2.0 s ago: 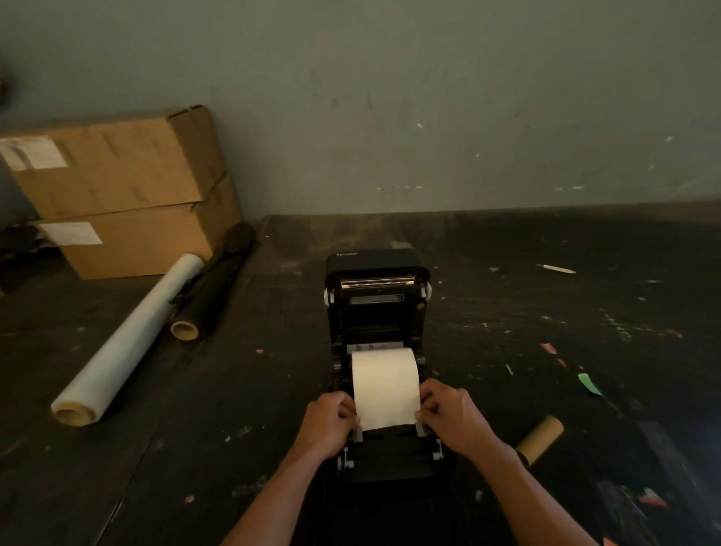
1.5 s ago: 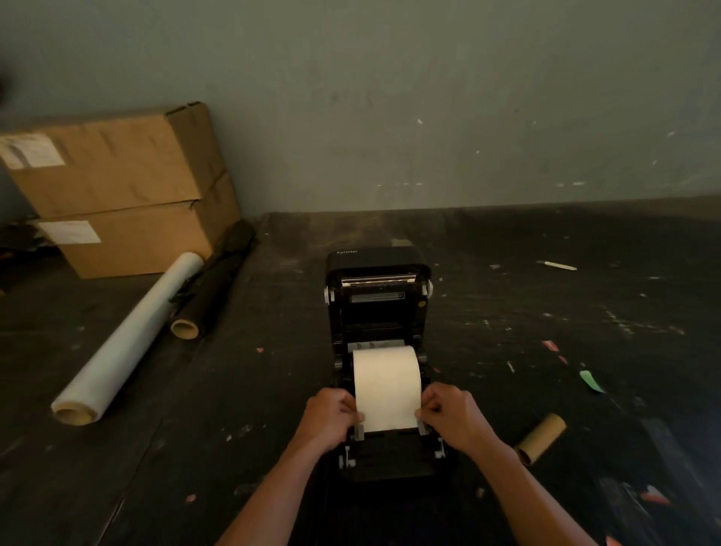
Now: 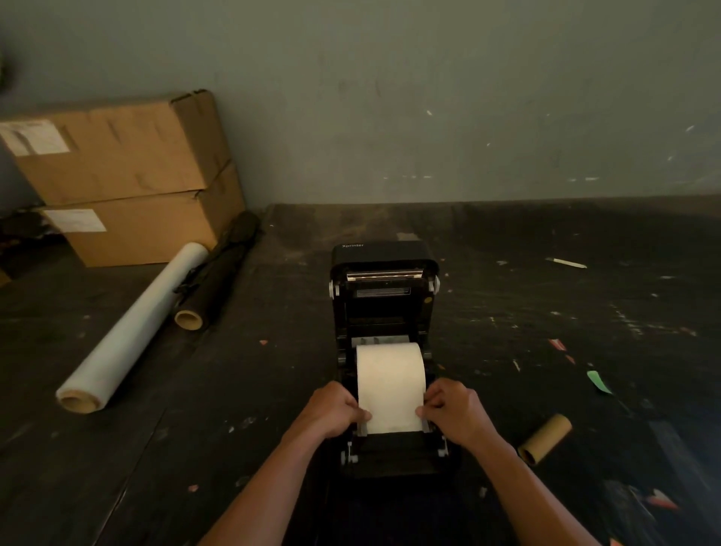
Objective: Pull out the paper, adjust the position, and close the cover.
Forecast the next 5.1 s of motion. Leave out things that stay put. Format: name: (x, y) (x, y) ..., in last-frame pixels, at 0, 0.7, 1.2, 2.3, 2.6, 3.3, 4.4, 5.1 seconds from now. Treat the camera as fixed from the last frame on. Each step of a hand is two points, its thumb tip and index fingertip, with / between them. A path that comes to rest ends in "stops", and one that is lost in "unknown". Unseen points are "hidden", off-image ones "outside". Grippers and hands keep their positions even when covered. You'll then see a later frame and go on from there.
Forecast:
left hand: (372, 413)/(364, 423) (369, 415)/(363, 423) (372, 429)/(367, 426) (382, 426)/(375, 430) (363, 434)/(365, 436) (365, 432)/(364, 437) (366, 440)/(371, 448) (369, 417)/(367, 421)
right hand: (417, 410)/(421, 398) (407, 427)/(402, 418) (398, 422)/(396, 418) (408, 433)/(400, 422) (409, 434)/(401, 424) (416, 438)/(409, 421) (434, 433)/(433, 436) (427, 438)/(429, 437)

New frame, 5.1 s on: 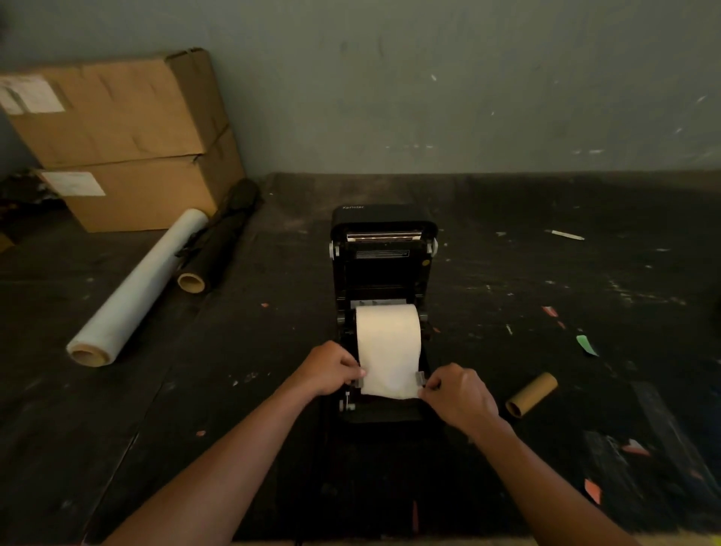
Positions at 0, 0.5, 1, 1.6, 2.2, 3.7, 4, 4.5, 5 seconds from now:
white label paper roll: (389, 351) (389, 352) (388, 351) (389, 349) (389, 352) (388, 360) (387, 363) (388, 372) (390, 380)
left hand: (366, 371)/(364, 375) (367, 370)/(363, 376) (363, 374)/(346, 371) (369, 375)/(352, 373) (375, 375)/(364, 352) (371, 409)/(370, 414) (369, 420)/(367, 426) (369, 439)/(369, 441) (369, 460)/(371, 466)
right hand: (420, 390)/(422, 390) (422, 387)/(424, 384) (417, 381)/(425, 381) (392, 380)/(388, 378) (407, 388)/(406, 383) (419, 413)/(412, 400) (423, 425)/(416, 409) (427, 446)/(420, 429) (429, 461)/(422, 441)

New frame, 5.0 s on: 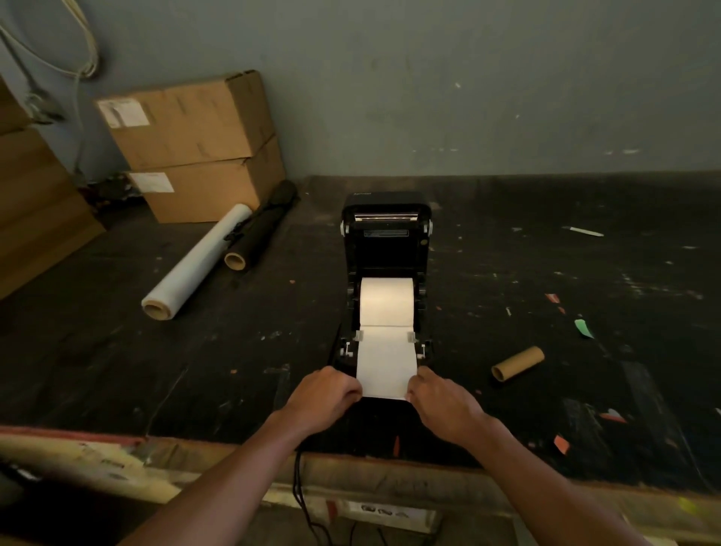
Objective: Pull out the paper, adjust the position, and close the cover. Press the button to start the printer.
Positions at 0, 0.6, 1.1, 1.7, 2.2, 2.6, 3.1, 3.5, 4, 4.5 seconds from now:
white label paper roll: (386, 339) (387, 343) (383, 382) stops
black printer cover: (386, 232) (386, 232) (386, 232) (387, 231) (385, 233) (389, 259) (383, 305) stops
left hand: (358, 391)/(361, 398) (357, 398)/(359, 404) (336, 260)/(338, 254) (357, 198)/(348, 199) (353, 207)/(347, 202) (353, 261)/(347, 236) (357, 317)/(336, 305) (361, 290)/(339, 280) (369, 301)/(340, 283) (368, 301)/(340, 283)
right hand: (410, 400)/(407, 386) (406, 402)/(405, 393) (435, 278)/(438, 280) (407, 222)/(427, 195) (401, 224)/(425, 199) (424, 257)/(433, 260) (409, 325)/(443, 314) (407, 304)/(427, 286) (403, 312)/(430, 290) (406, 311)/(428, 290)

